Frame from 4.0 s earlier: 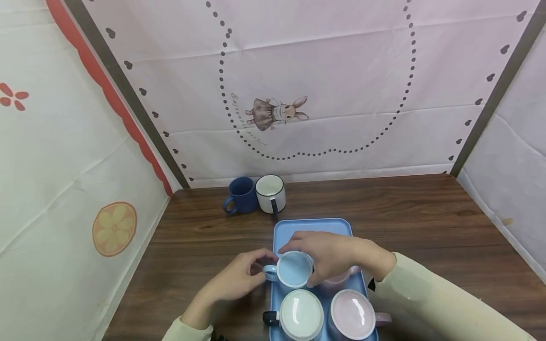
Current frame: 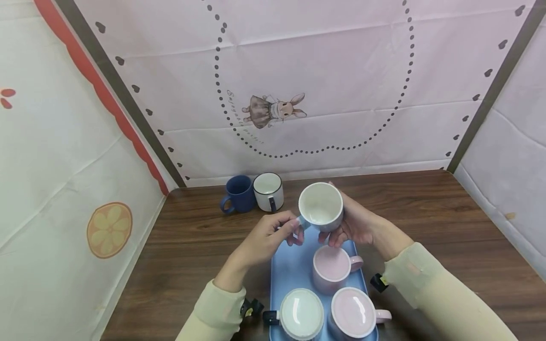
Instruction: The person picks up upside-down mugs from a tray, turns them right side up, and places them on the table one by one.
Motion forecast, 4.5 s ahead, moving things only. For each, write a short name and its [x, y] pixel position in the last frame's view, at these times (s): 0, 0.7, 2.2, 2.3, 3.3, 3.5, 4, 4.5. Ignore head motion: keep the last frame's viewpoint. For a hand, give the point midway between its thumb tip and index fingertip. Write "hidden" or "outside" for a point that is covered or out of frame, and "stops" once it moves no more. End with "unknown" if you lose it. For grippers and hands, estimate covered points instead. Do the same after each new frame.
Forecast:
light blue mug: [321, 207] [308, 201] [303, 192] [302, 192] [299, 190] [298, 188] stops
left hand: [289, 228] [284, 218] [295, 211] [294, 210] [292, 205] stops
right hand: [311, 203] [310, 194] [306, 184] [305, 183] [299, 179] [297, 179] [293, 182] [292, 182]

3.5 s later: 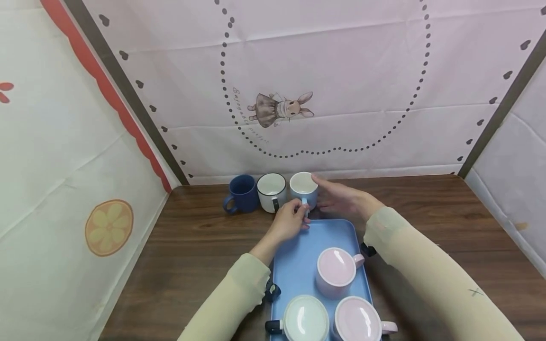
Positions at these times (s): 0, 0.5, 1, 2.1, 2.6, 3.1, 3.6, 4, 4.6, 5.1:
left hand: [296, 208] [294, 206] [294, 205] [293, 208] [315, 247] [319, 262] [323, 268] [325, 270] [325, 270] [323, 266]
right hand: [303, 181] [298, 183] [297, 183] [310, 189] [316, 220] [334, 247] [342, 260] [343, 261] [343, 262] [341, 254]

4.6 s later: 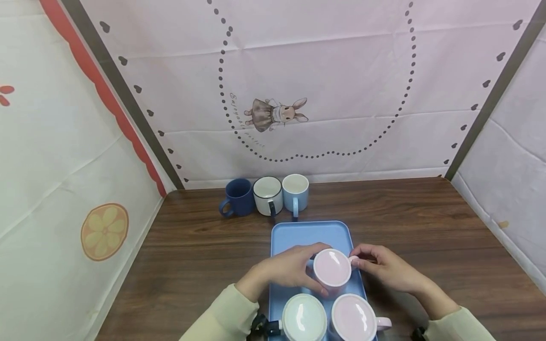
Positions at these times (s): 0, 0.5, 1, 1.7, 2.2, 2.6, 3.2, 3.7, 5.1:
pink mug: [332, 272] [329, 268] [328, 258] [327, 247] [315, 236] [317, 236] [323, 228] [328, 232] [330, 203]
left hand: [321, 269] [319, 265] [317, 250] [311, 233] [296, 221] [298, 216] [301, 228] [298, 228] [305, 213]
right hand: [338, 261] [336, 253] [336, 240] [339, 228] [333, 247] [329, 254] [334, 247] [336, 241] [328, 213]

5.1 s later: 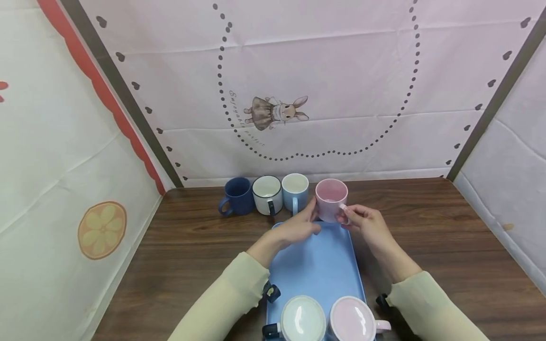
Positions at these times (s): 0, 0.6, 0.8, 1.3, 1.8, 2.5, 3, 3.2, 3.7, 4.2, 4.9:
pink mug: [331, 200] [327, 196] [325, 195] [324, 191] stops
left hand: [306, 210] [304, 202] [304, 202] [306, 206] [306, 207] [307, 209] [305, 212] [307, 217] [321, 245] [326, 280] [339, 316]
right hand: [330, 210] [322, 204] [321, 203] [318, 199] [313, 201] [309, 202] [315, 208] [321, 214] [332, 240] [349, 280] [363, 321]

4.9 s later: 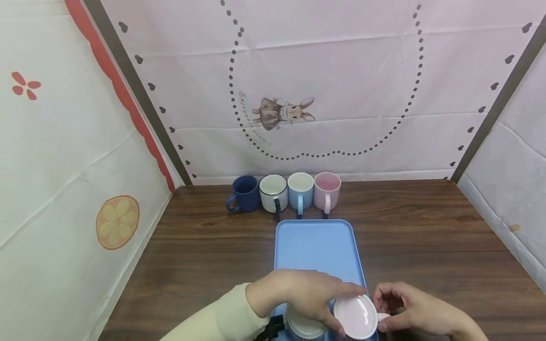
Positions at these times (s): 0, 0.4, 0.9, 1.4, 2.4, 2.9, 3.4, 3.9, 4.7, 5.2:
pink mug: [355, 317] [355, 318] [355, 316] [359, 308] [359, 256] [349, 247] [341, 249] [337, 248] [329, 243] [337, 233]
left hand: [344, 308] [344, 309] [344, 307] [344, 296] [343, 239] [336, 235] [327, 232] [322, 231] [318, 223] [317, 224]
right hand: [367, 315] [370, 322] [370, 320] [376, 310] [377, 254] [365, 244] [352, 236] [352, 237] [343, 253] [350, 250]

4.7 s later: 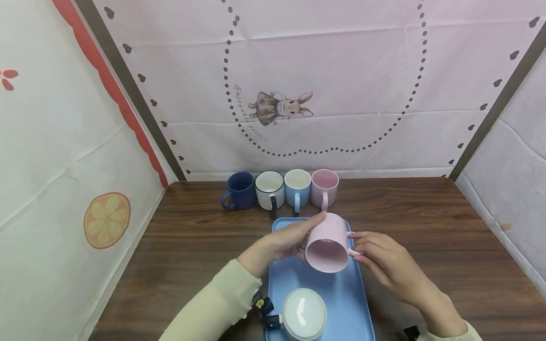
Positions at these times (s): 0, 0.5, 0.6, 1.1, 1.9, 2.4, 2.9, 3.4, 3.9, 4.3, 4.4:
pink mug: [327, 242] [335, 232] [337, 229] [345, 225] [353, 209] [357, 201] [356, 194] [354, 196] stops
left hand: [315, 222] [315, 224] [316, 224] [319, 220] [325, 217] [329, 221] [332, 224] [331, 221] [334, 216] stops
right hand: [341, 255] [348, 251] [349, 250] [352, 243] [352, 228] [352, 212] [346, 202] [344, 201] [343, 203] stops

